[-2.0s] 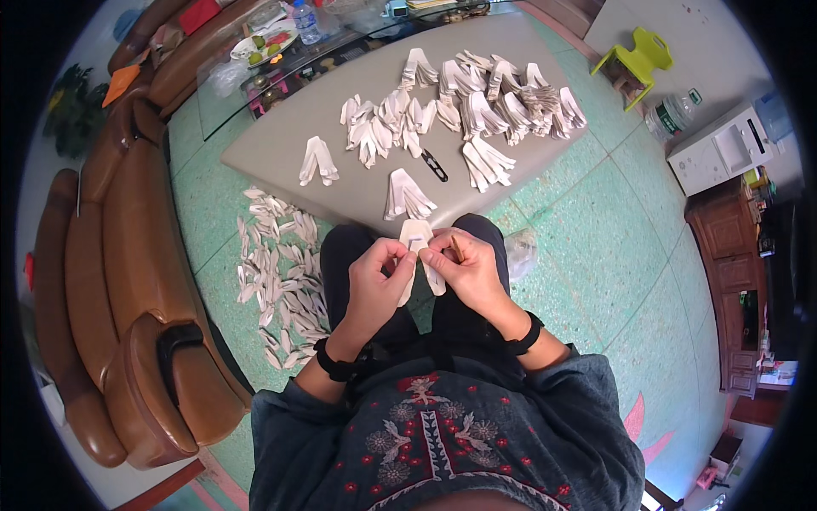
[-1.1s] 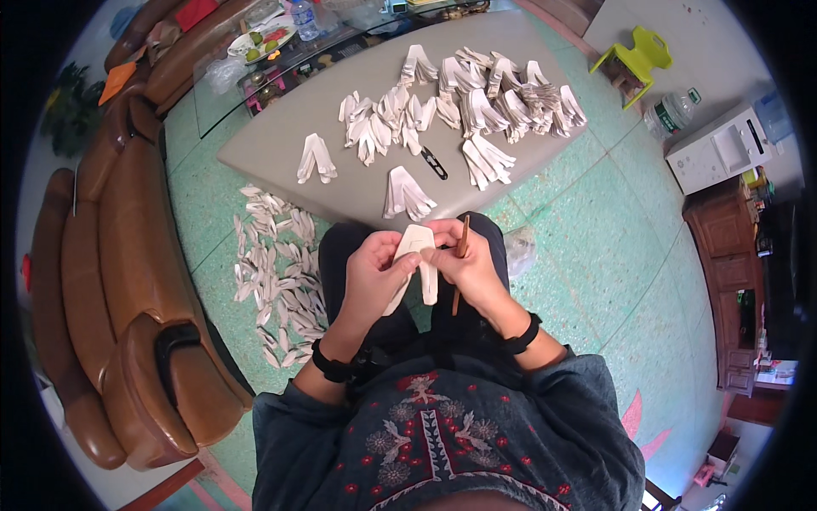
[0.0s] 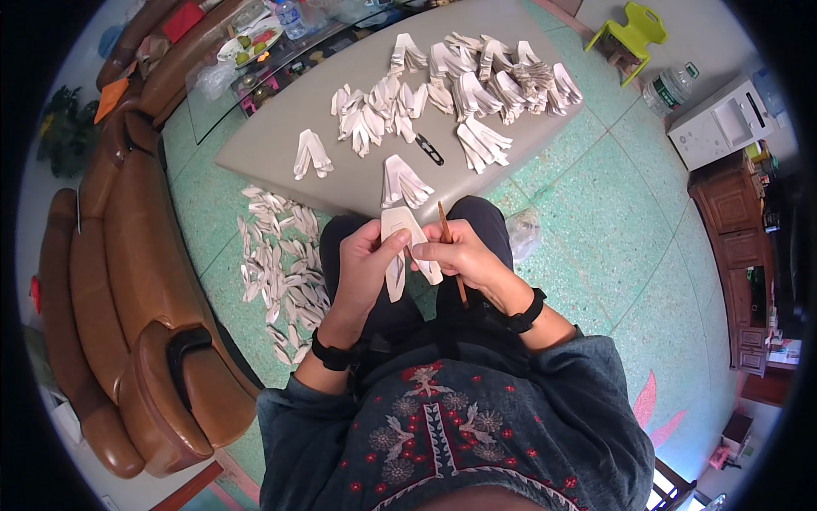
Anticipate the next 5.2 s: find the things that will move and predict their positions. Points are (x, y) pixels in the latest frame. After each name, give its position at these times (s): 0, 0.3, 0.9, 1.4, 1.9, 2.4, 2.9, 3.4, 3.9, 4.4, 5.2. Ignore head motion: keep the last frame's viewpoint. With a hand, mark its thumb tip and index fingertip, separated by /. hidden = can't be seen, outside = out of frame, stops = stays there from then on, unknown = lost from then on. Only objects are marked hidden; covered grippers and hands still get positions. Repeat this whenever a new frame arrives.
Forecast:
cream V-shaped fabric piece: (403, 240) (399, 236) (402, 238) (398, 242) (393, 245) (398, 254) (388, 249) (377, 244) (378, 245) (379, 246) (415, 248)
thin wooden stick: (453, 255) (454, 273) (447, 263) (455, 257) (453, 254) (450, 249) (450, 251) (454, 258) (450, 266) (437, 261) (453, 249)
left hand: (404, 235)/(411, 229) (397, 230)/(398, 231) (400, 229)/(404, 229) (398, 242)/(406, 243) (397, 242)/(399, 243) (399, 249)/(406, 248) (395, 253)/(402, 250) (390, 248)/(395, 249) (394, 250)/(399, 253) (377, 231)/(385, 239) (402, 252)/(414, 258)
right hand: (416, 249)/(413, 252) (426, 252)/(426, 262) (420, 246)/(418, 256) (422, 249)/(425, 253) (416, 255)/(417, 252) (412, 258)/(419, 258) (409, 248)/(414, 252) (412, 252)/(413, 255) (413, 268)/(417, 268) (405, 262)/(414, 282) (413, 243)/(410, 243)

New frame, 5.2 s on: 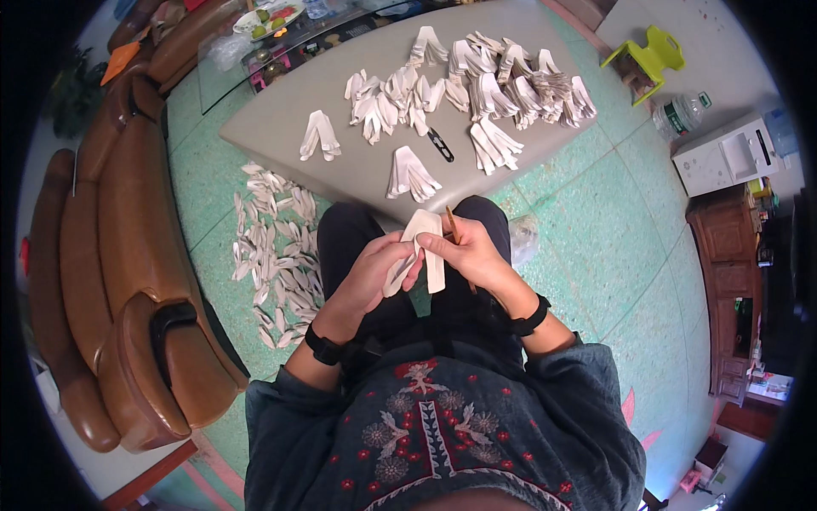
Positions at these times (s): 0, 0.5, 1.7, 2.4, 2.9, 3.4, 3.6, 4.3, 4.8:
cream V-shaped fabric piece: (423, 243) (425, 254) (435, 236) (445, 233) (443, 235) (439, 246) stops
left hand: (409, 246)/(421, 253) (413, 272)/(427, 272) (417, 236)/(411, 237) (429, 237)/(425, 238) (428, 239)/(423, 236) (428, 243)/(419, 239) (428, 245)/(420, 239) (431, 250)/(425, 245) (427, 249)/(420, 252)
right hand: (422, 237)/(418, 237) (424, 252)/(422, 250) (431, 228)/(428, 238) (438, 228)/(434, 236) (442, 222)/(432, 234) (433, 232)/(429, 243) (438, 232)/(433, 247) (444, 238)/(439, 243) (446, 236)/(443, 244)

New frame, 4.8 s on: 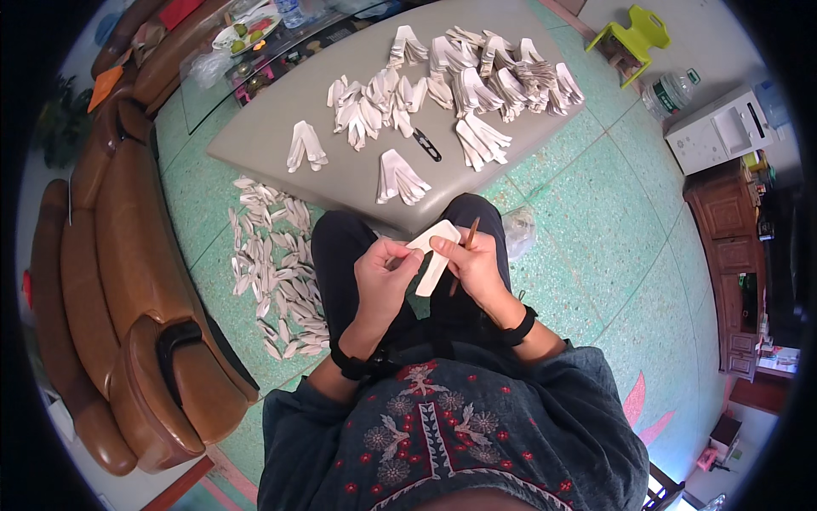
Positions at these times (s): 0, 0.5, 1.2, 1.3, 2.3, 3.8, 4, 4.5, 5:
cream V-shaped fabric piece: (434, 247) (440, 241) (444, 236) (444, 236) (416, 236) (380, 212) (379, 210) (392, 232) (399, 238)
thin wooden stick: (463, 257) (465, 255) (465, 253) (465, 253) (446, 230) (444, 259) (444, 259) (452, 245) (453, 253)
left hand: (419, 253)/(412, 256) (415, 254)/(411, 252) (409, 253)/(406, 250) (409, 253)/(406, 250) (414, 260)/(419, 253) (370, 205)/(377, 213) (353, 196)/(364, 207) (389, 219)/(397, 216) (394, 222)/(406, 224)
right hand: (436, 239)/(434, 247) (439, 234)/(438, 241) (440, 231)/(439, 236) (440, 231)/(439, 235) (418, 237)/(418, 233) (413, 248)/(421, 256) (413, 246)/(422, 256) (423, 222)/(422, 234) (425, 235)/(424, 243)

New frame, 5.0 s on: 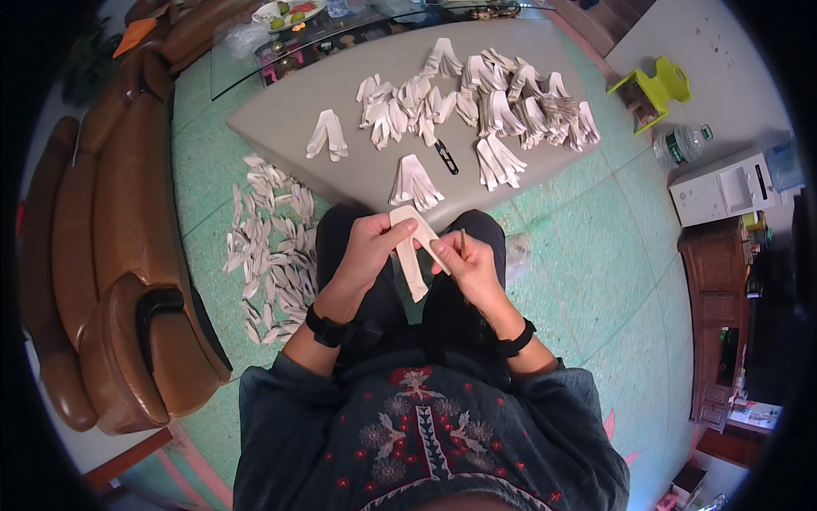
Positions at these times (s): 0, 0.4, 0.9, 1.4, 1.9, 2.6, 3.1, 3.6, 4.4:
cream V-shaped fabric piece: (412, 239) (427, 249) (432, 248) (436, 252) (439, 247) (435, 248) (409, 249) (422, 233) (499, 152)
thin wooden stick: (462, 262) (465, 244) (465, 242) (460, 248) (465, 248) (460, 244) hidden hidden hidden
left hand: (410, 223)/(421, 226) (423, 246)/(429, 251) (426, 284)/(432, 286) (427, 280)/(433, 287) (428, 284)/(430, 285) (428, 298)/(433, 294) (405, 239)/(414, 243) (394, 209)/(406, 216) (377, 238)/(361, 210)
right hand: (438, 240)/(435, 248) (435, 239)/(435, 239) (432, 239)/(435, 244) (427, 245)/(430, 252) (431, 236)/(435, 247) (425, 234)/(429, 244) (416, 249)/(412, 260) (437, 235)/(431, 240) (431, 141)/(442, 139)

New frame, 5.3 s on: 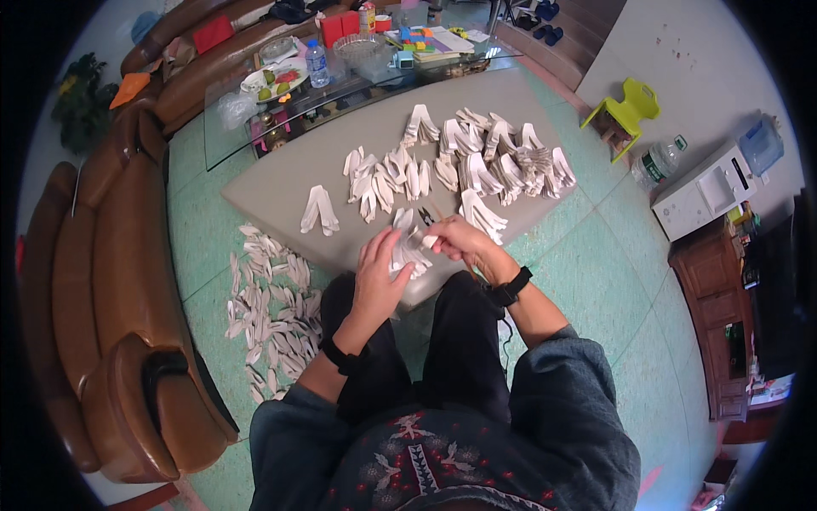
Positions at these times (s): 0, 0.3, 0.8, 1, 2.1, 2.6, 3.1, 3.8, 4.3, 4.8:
thin wooden stick: (446, 225) (446, 245) (447, 288) (444, 292) (460, 298) (482, 325) (476, 327) (473, 327) (471, 327) hidden
cream V-shaped fabric piece with white lining: (429, 240) (409, 260) (410, 278) (413, 288) (415, 288) (421, 303) (416, 307) (416, 305) (406, 310) (408, 291)
narrow curled cream fabric piece: (403, 221) (383, 227) stops
left hand: (405, 257)/(397, 235) (413, 273)/(405, 248) (396, 272)/(402, 262) (402, 279)/(405, 268) (397, 279)/(403, 276) (400, 286)/(409, 283) (396, 289)/(400, 286) (396, 290)/(397, 286) (399, 287)/(401, 283) (409, 291)/(407, 284)
right hand: (429, 226)/(433, 240) (420, 255)/(426, 259) (423, 288)/(426, 283) (431, 286)/(430, 282) (435, 291)/(441, 283) (434, 303)/(442, 302) (428, 302)/(436, 302) (425, 299)/(427, 306) stops

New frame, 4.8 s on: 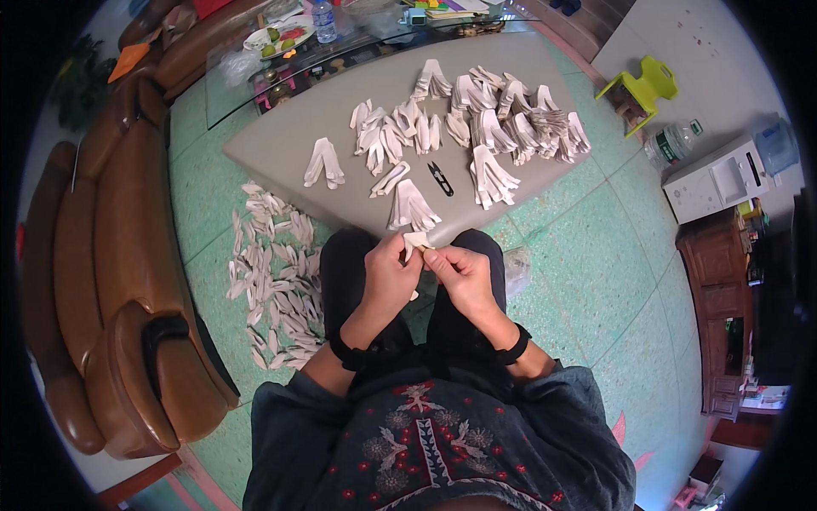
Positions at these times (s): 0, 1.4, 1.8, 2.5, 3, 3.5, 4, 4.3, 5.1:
thin wooden stick: hidden (478, 301) (478, 286) (480, 290) (472, 273) (464, 254) (471, 271) (476, 278) (468, 269)
cream V-shaped fabric piece with white lining: (415, 245) (424, 251) (423, 250) (422, 264) (422, 255) (429, 275) (429, 273) (430, 288) (429, 280)
left hand: (417, 245)/(415, 238) (400, 235)/(406, 237) (402, 236)/(410, 235) (405, 244)/(408, 245) (409, 246)/(409, 234) (415, 253)/(418, 251) (408, 255)/(412, 257) (420, 259)/(424, 262) (415, 256)/(419, 262)
right hand: (428, 255)/(429, 262) (424, 266)/(430, 267) (431, 261)/(437, 262) (435, 258)/(439, 261) (438, 255)/(439, 261) (436, 255)/(442, 250) (444, 278)/(449, 256) (450, 282)/(448, 269) (440, 274)/(439, 262)

